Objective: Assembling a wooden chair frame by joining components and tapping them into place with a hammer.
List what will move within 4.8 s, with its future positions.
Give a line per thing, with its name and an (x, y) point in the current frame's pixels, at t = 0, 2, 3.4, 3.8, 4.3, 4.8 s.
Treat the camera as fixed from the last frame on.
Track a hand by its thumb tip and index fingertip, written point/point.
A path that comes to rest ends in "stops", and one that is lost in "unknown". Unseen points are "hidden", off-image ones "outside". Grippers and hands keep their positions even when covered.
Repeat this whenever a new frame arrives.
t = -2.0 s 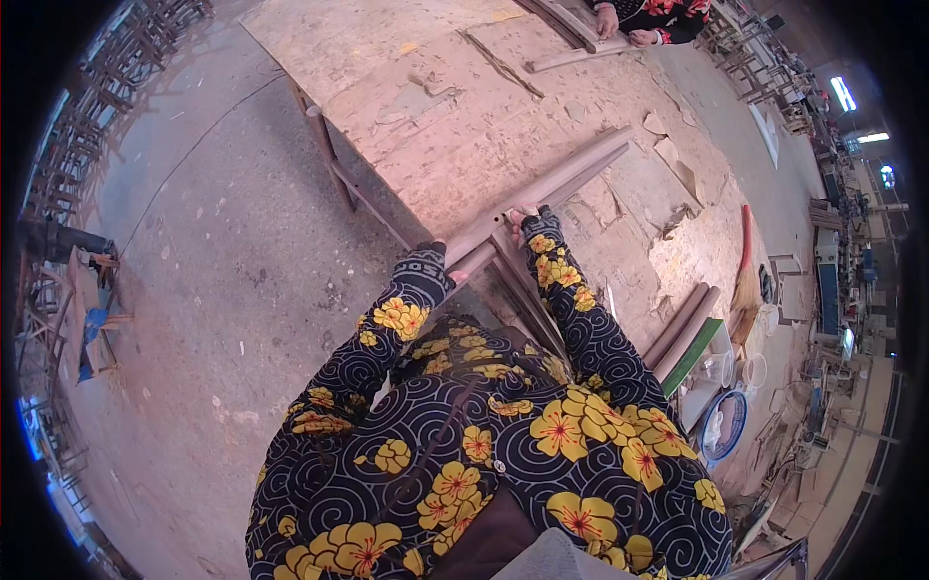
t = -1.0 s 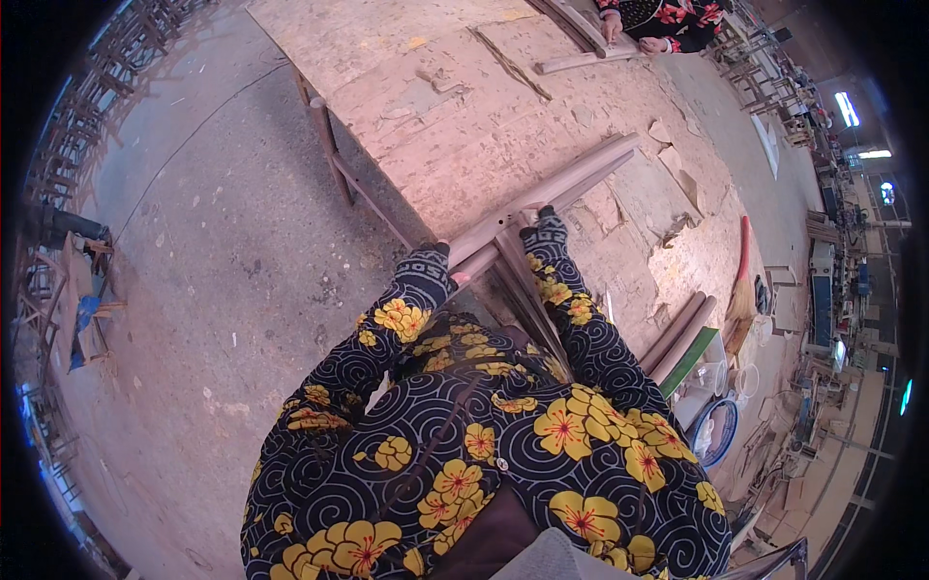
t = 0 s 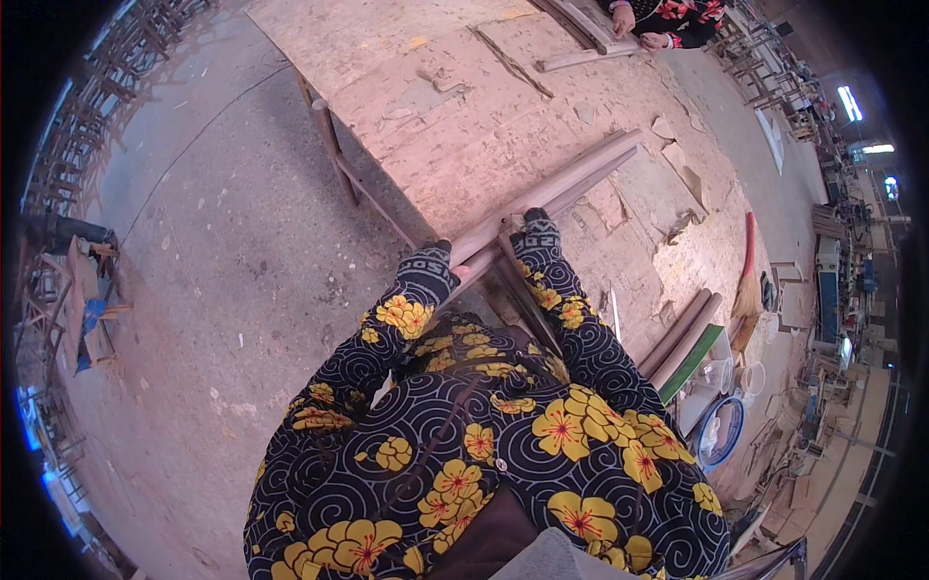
left hand: (469, 272)/(444, 243) (437, 293)/(410, 258) (421, 276)/(409, 246) (464, 234)/(469, 200) (477, 260)/(483, 223) (503, 285)/(501, 248)

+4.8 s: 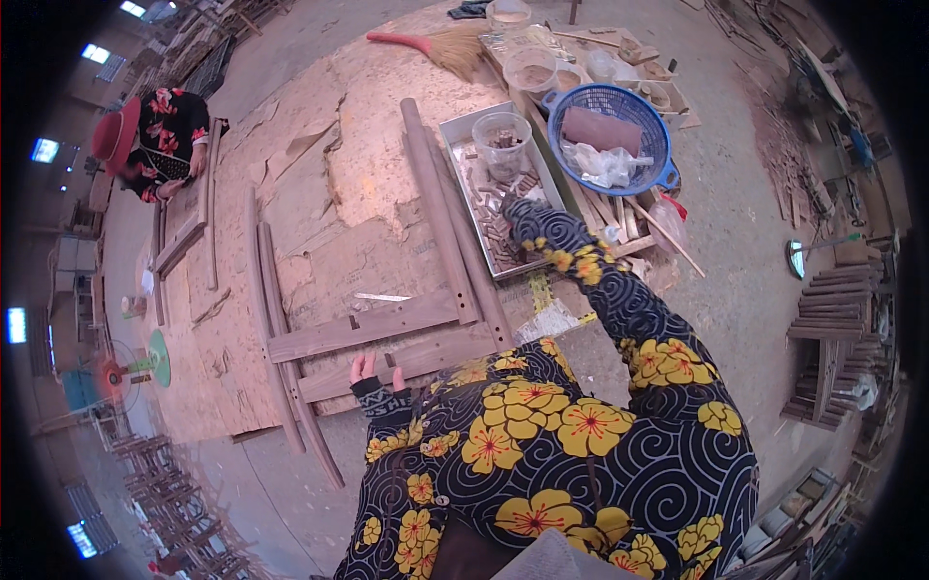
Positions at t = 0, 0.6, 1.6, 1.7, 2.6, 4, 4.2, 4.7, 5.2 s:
handful of small wooden pegs: hidden (497, 239) (407, 315) (401, 315) (401, 312) hidden hidden hidden (426, 315)
left hand: (396, 371)/(370, 355) (405, 345)/(392, 333) (397, 310)/(391, 304) (390, 309)/(385, 303) (394, 310)/(391, 297) (416, 299)/(412, 294) (415, 296)/(411, 291) (418, 299)/(413, 293) (430, 311)/(431, 305)
right hand: (516, 222)/(512, 217) (501, 229)/(490, 231) (445, 313)/(446, 298) (458, 296)/(461, 285) (457, 283)/(460, 279) (469, 293)/(472, 289) (464, 295)/(468, 290) (457, 301)/(459, 295) (429, 322)/(435, 312)

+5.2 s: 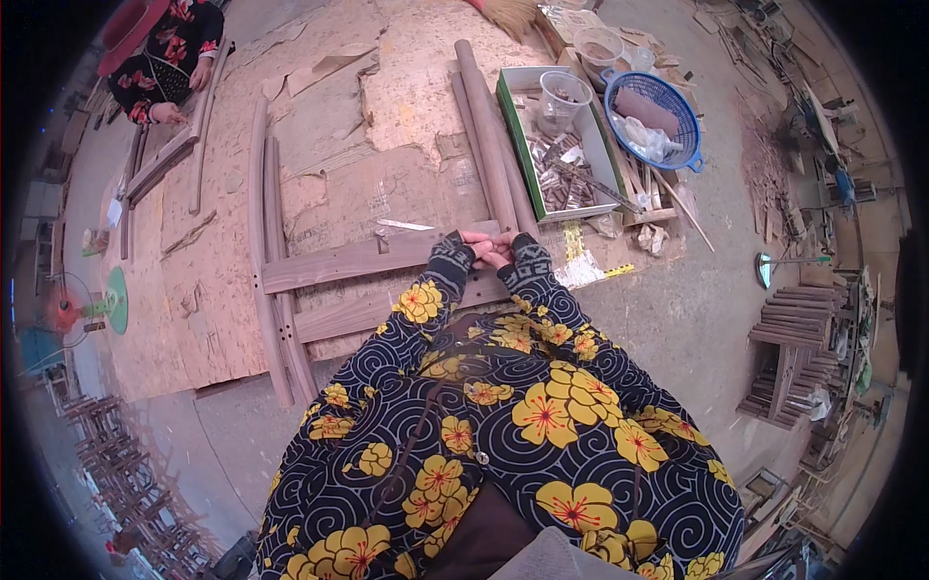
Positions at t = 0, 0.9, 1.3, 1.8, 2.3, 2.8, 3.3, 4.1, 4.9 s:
small metal hammer: (601, 187) (601, 187) (601, 187) (601, 187) (574, 172) (526, 241) (532, 240) (527, 249) (614, 308)
handful of small wooden pegs: (482, 248) (485, 269) (483, 272) (494, 275) (468, 261) hidden hidden hidden hidden
left hand: (485, 244)/(483, 238) (473, 264)/(473, 261) (469, 265)/(468, 263) (484, 266)/(483, 261) (460, 254)/(456, 240) (453, 258)/(447, 239) (447, 262)/(442, 241) (450, 257)/(446, 237) (446, 252)/(448, 238)
right hand: (489, 255)/(496, 245) (546, 269)/(549, 265) (539, 273)/(539, 265) (545, 274)/(548, 260) (583, 185)/(595, 169) (547, 264)/(535, 228) (543, 271)/(534, 240) (554, 273)/(538, 254) (592, 327)/(609, 296)

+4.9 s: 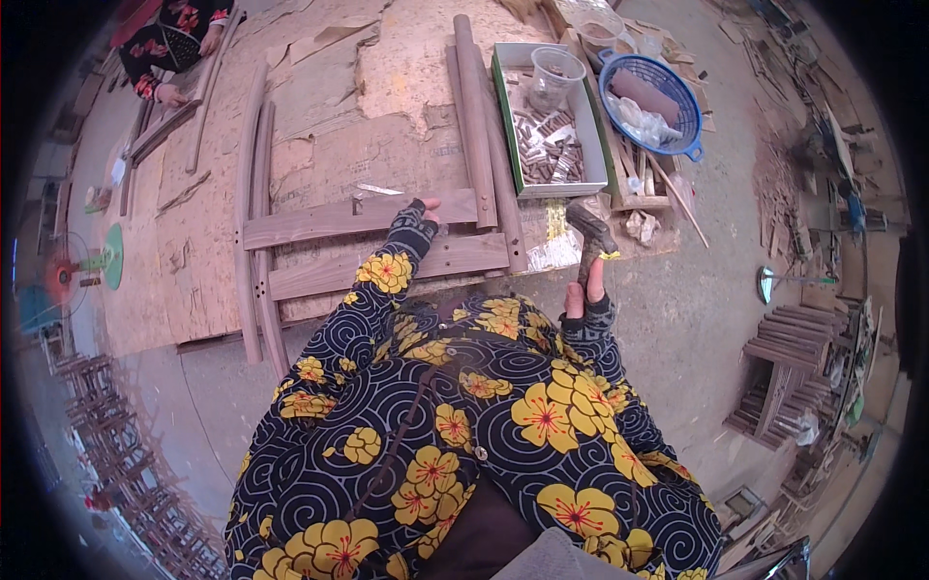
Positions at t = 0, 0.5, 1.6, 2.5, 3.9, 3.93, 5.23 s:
small metal hammer: (591, 244) (608, 255) (564, 225) (549, 220) (532, 208) (537, 210) (560, 272)
handful of small wooden pegs: hidden hidden (464, 226) (480, 246) hidden hidden hidden
left hand: (431, 216)/(434, 203) (435, 213)/(440, 206) (452, 220)/(456, 212) (479, 243)/(478, 237) (508, 242)/(506, 232) (513, 244)/(510, 233) (439, 232)/(440, 226)
right hand: (572, 287)/(590, 254) (563, 285)/(594, 257) (539, 278)/(559, 247) (525, 255)/(534, 250) (527, 248)/(542, 224) (532, 250)/(547, 229) (542, 298)/(559, 274)

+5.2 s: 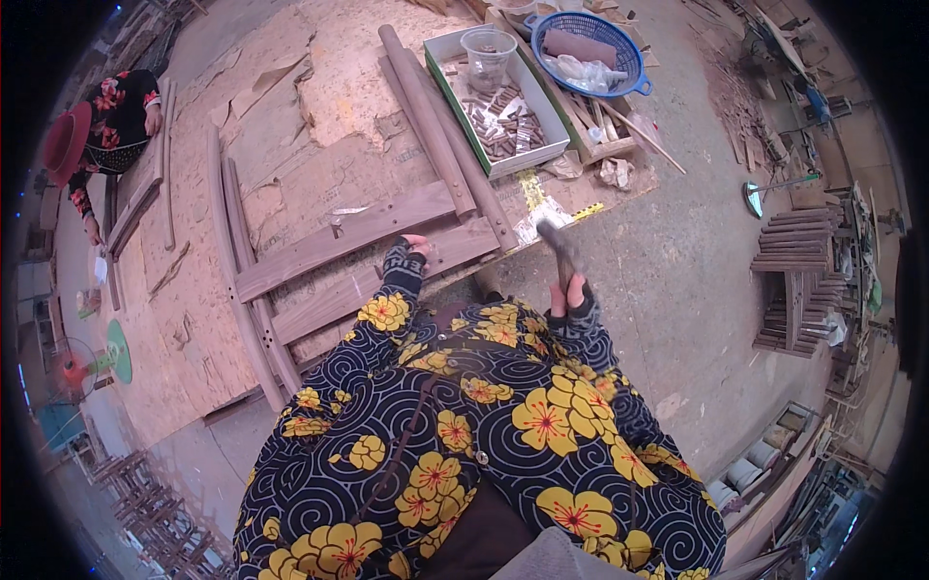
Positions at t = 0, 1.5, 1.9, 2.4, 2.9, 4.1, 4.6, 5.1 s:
small metal hammer: (559, 249) (325, 244) (243, 230) (246, 238) (240, 259) (276, 228) (235, 240) (245, 228)
handful of small wooden pegs: hidden (352, 281) (270, 291) (278, 289) (267, 273) hidden hidden (271, 291)
left hand: (426, 246)/(426, 239) (353, 284)/(351, 275) (264, 300)/(263, 294) (279, 293)/(279, 286) (269, 275)/(269, 270) (266, 302)/(273, 301) (260, 285)/(265, 289) (269, 297)/(270, 292)
right hand: (548, 281)/(558, 252) (367, 266)/(370, 259) (270, 249)/(281, 233) (271, 249)/(280, 229) (267, 260)/(269, 245) (277, 246)/(291, 240) (267, 290)/(266, 264) (274, 267)/(278, 258)

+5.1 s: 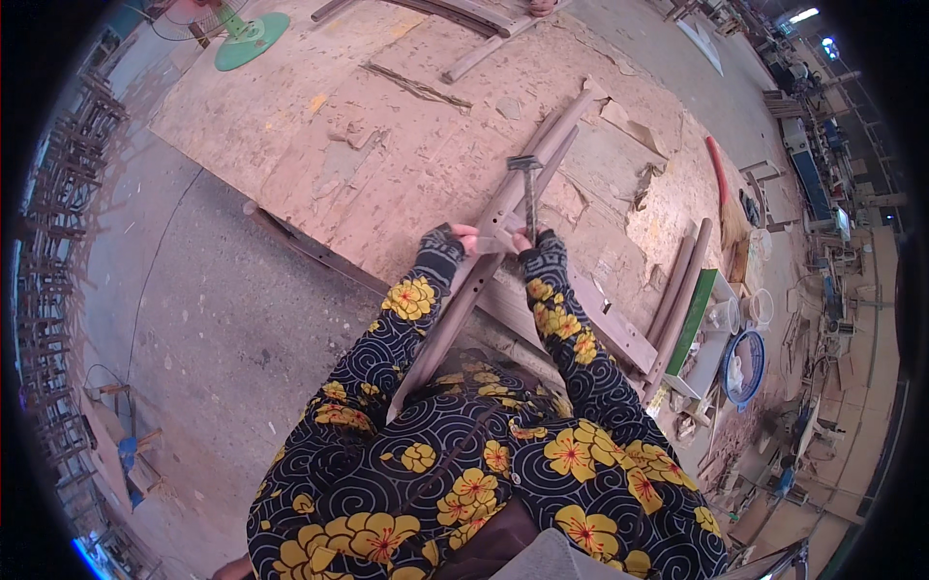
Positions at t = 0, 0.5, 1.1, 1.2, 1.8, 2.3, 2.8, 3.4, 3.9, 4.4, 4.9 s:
small metal hammer: (528, 186) (496, 180) (488, 182) (480, 184) (518, 220) (531, 225) (516, 234) (533, 232) (515, 231) (527, 225) (550, 199)
handful of small wooden pegs: (478, 238) (449, 249) (497, 218) (490, 218) (493, 220) hidden hidden hidden hidden hidden hidden
left hand: (472, 240)/(473, 234) (442, 240)/(440, 235) (496, 225)/(495, 216) (494, 226)/(492, 214) (494, 226)/(490, 221) (492, 227)/(486, 214) (490, 224)/(490, 214) (487, 219)/(489, 213) (490, 222)/(493, 215) (483, 229)/(481, 222) (457, 262)/(453, 253)
right hand: (514, 238)/(518, 234) (504, 222)/(516, 216) (505, 224)/(514, 213) (505, 227)/(513, 218) (531, 264)/(543, 230) (536, 270)/(551, 241) (518, 282)/(529, 250) (531, 282)/(545, 250) (522, 274)/(534, 240) (537, 268)/(546, 235) (548, 257)/(572, 229)

